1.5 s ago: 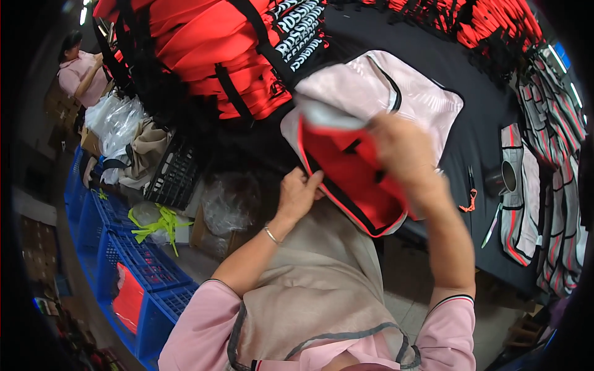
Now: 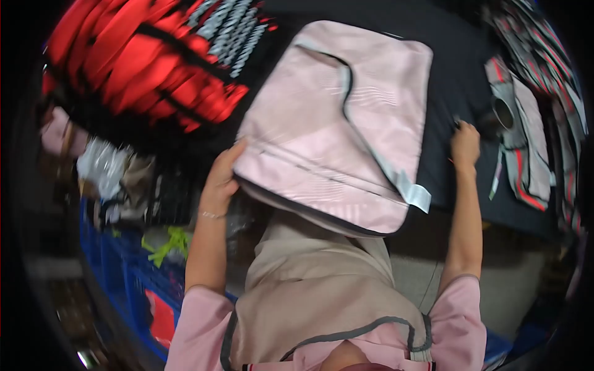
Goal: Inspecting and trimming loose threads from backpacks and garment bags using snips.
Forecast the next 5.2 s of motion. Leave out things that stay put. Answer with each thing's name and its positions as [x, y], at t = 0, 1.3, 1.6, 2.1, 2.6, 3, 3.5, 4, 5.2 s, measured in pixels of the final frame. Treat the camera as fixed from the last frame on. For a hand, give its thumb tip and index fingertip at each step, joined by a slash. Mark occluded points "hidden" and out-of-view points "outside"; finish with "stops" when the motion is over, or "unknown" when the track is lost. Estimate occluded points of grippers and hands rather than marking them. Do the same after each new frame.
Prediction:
pink patterned bag with black trim: [336, 128] [344, 139] [346, 141] [344, 140] [343, 143] [345, 141] [347, 137] [350, 142] [342, 145]
black thread snips with orange cord: [459, 124] [313, 182] [314, 182] [311, 181] [310, 183] [311, 182] [322, 157] [341, 163] [336, 189]
left hand: [246, 143]/[252, 141] [303, 188]/[307, 166] [305, 189]/[309, 168] [303, 188]/[307, 166] [303, 189]/[306, 169] [303, 188]/[307, 168] [293, 183]/[298, 167] [324, 200]/[330, 188] unknown
right hand: [458, 129]/[460, 123] [330, 191]/[333, 177] [331, 189]/[335, 178] [331, 191]/[334, 180] [329, 191]/[333, 180] [329, 190]/[333, 179] [324, 166]/[336, 150] [339, 167]/[345, 156] [347, 198]/[353, 185]

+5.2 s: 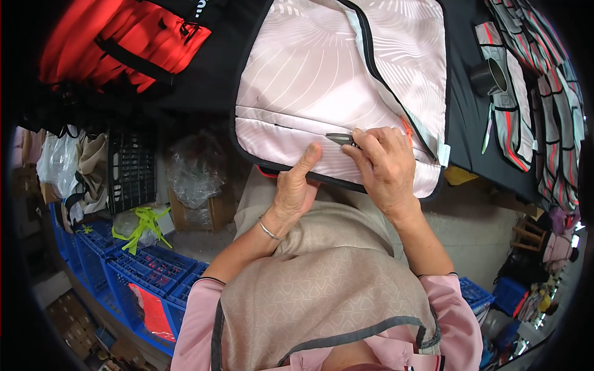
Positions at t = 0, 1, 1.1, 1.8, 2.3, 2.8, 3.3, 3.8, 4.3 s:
pink patterned bag with black trim: [343, 88] [341, 90] [342, 90] [336, 90] [334, 90] [332, 90] stops
black thread snips with orange cord: [348, 140] [347, 140] [348, 140] [350, 115] [365, 153] [362, 151] [371, 143] [367, 148] [359, 150]
right hand: [349, 149]/[358, 135] [347, 150]/[357, 136] [346, 150]/[355, 136] [349, 120]/[348, 118] [367, 162]/[378, 150] [362, 159]/[372, 148] [357, 157]/[371, 141] [358, 156]/[373, 144] [356, 158]/[370, 152]

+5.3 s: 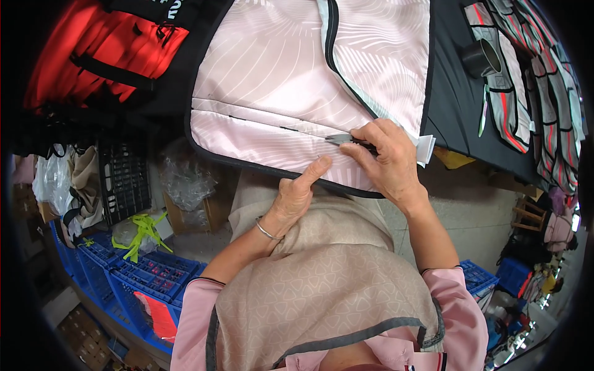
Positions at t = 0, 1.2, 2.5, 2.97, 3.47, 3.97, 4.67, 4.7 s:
pink patterned bag with black trim: [313, 83] [311, 84] [312, 86] [311, 87] [308, 83] [307, 82] [318, 56] [317, 55]
black thread snips with orange cord: [349, 140] [358, 121] [380, 158] [380, 159] [354, 182] [467, 134] [442, 71] [443, 72]
left hand: [326, 159]/[326, 145] [338, 168]/[335, 155] [323, 167]/[327, 150] [321, 166]/[324, 154] [313, 158]/[316, 146] [284, 190]/[279, 186] [268, 47]/[300, 23] [274, 43]/[308, 23]
right hand: [346, 147]/[361, 141] [352, 136]/[363, 110] [379, 167]/[389, 159] [383, 166]/[392, 158] [362, 187]/[345, 163] [453, 126]/[445, 120] [449, 87]/[458, 78] [455, 86]/[464, 78]

